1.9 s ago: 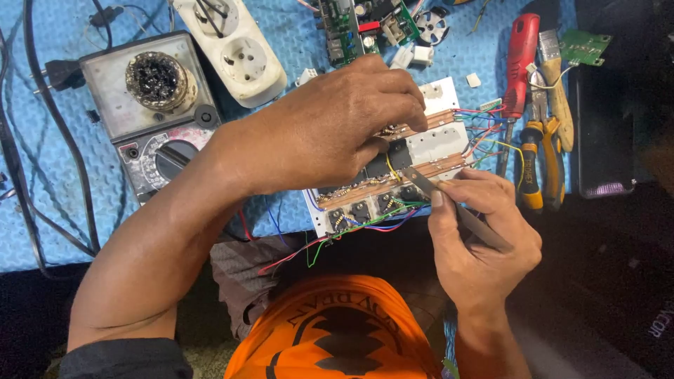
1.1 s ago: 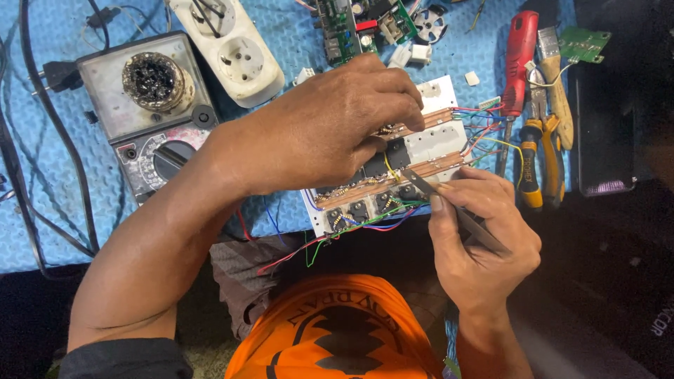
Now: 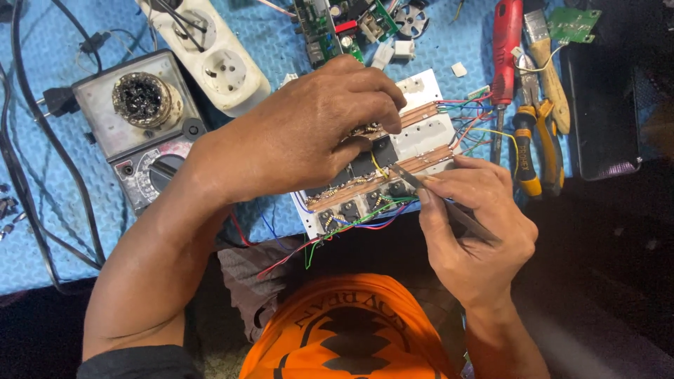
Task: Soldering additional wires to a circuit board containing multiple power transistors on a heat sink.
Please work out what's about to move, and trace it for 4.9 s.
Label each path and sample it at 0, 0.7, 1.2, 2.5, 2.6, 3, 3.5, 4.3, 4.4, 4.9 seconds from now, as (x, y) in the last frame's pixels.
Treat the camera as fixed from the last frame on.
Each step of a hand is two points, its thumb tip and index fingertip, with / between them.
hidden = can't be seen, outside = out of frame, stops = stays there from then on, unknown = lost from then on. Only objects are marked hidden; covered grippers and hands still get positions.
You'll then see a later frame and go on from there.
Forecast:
flat metal cutter blade: (443, 204) (486, 206) (544, 186) (523, 192) (523, 192) (524, 195) (519, 182) (542, 195) (544, 197) (556, 204)
left hand: (373, 148)/(393, 133) (356, 165)/(382, 156) (377, 184)/(370, 161) (393, 172)/(387, 169) (393, 172)/(389, 169) (390, 185)/(388, 176) (392, 184)/(392, 178) (397, 188)/(393, 179) (396, 188)/(392, 181) (383, 195)/(383, 186)
right hand: (425, 187)/(428, 190) (468, 187)/(471, 190) (527, 159)/(533, 162) (505, 167)/(510, 167) (504, 169)/(510, 170) (504, 169)/(511, 172) (499, 156)/(507, 156) (494, 137)/(509, 146) (491, 134)/(510, 140) (579, 197)/(565, 206)

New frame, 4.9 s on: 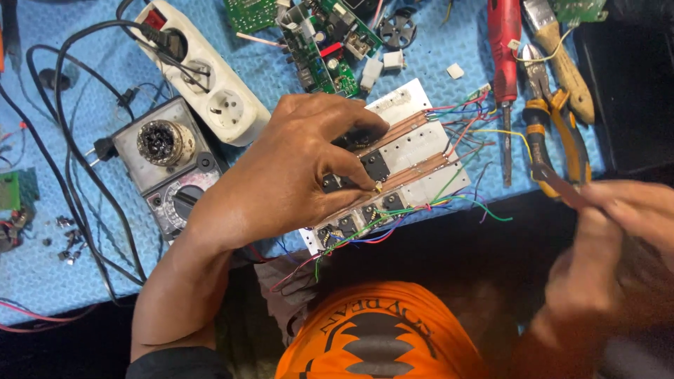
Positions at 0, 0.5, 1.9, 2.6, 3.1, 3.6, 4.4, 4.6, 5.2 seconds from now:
flat metal cutter blade: (582, 202) (506, 265) (435, 284) (475, 305) (504, 213) (456, 206) (512, 221) (486, 210) (402, 187)
left hand: (375, 208)/(373, 199) (362, 206)/(365, 201) (325, 198)/(376, 196) (327, 193)/(373, 199) (322, 193)/(371, 195) (337, 200)/(365, 199) (339, 196)/(357, 203) (341, 198)/(357, 205) (346, 199)/(359, 201)
right hand: (610, 193)/(594, 205) (508, 260)/(528, 249) (437, 276)/(440, 275) (517, 322)/(526, 307) (496, 204)/(541, 175) (448, 203)/(480, 201) (501, 225)/(577, 169) (468, 194)/(470, 192) (433, 182)/(403, 182)

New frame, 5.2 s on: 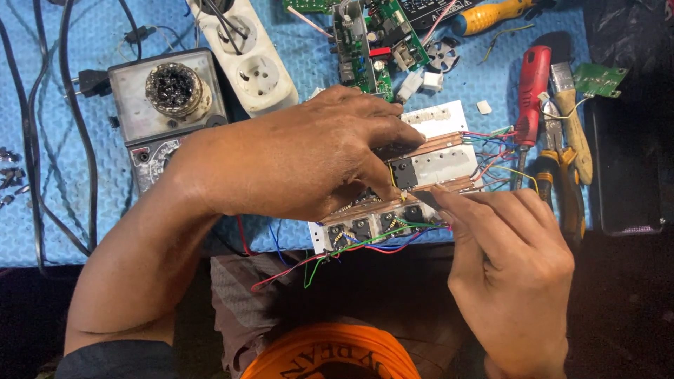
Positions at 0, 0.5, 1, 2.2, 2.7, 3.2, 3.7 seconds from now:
flat metal cutter blade: (434, 202) (432, 201) (428, 202) (451, 232) (425, 302) (465, 285) (462, 281)
left hand: (375, 202)/(387, 207) (373, 204)/(391, 206) (374, 204)/(389, 208) (357, 195)/(389, 206) (376, 143)/(399, 141) unknown
right hand: (467, 203)/(439, 196) (464, 203)/(437, 194) (457, 199)/(432, 195) (500, 258)/(457, 241) (435, 307)/(429, 295) (468, 298)/(468, 278) (464, 289)/(468, 274)

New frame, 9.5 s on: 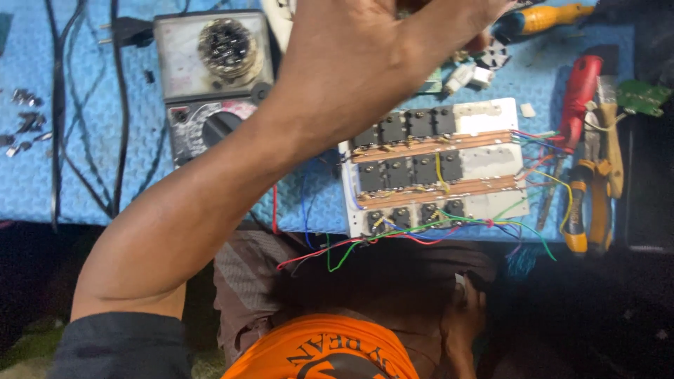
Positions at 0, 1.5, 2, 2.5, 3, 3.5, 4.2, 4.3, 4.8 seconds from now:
left hand: outside/(486, 17) (529, 66)/(525, 50) (525, 98)/(523, 97) (485, 85)/(495, 87) (485, 75)/(490, 78) (508, 53)/(507, 50) outside/(473, 10) outside/(454, 25) outside

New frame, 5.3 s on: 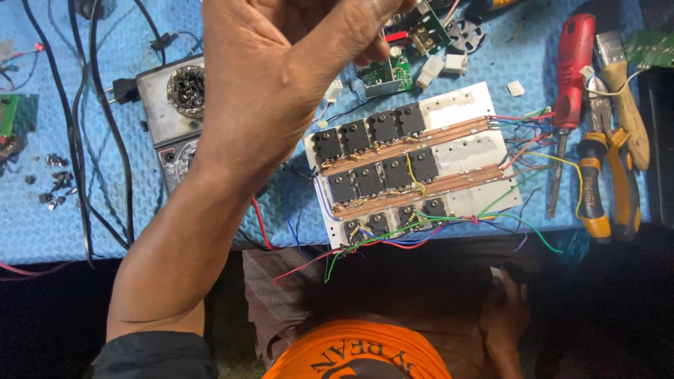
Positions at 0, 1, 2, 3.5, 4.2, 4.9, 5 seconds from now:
left hand: outside (396, 0)/outside (398, 1)/outside (372, 12)/(366, 36) (356, 18)/(354, 42) (363, 14)/(362, 34) (362, 12)/(361, 38)

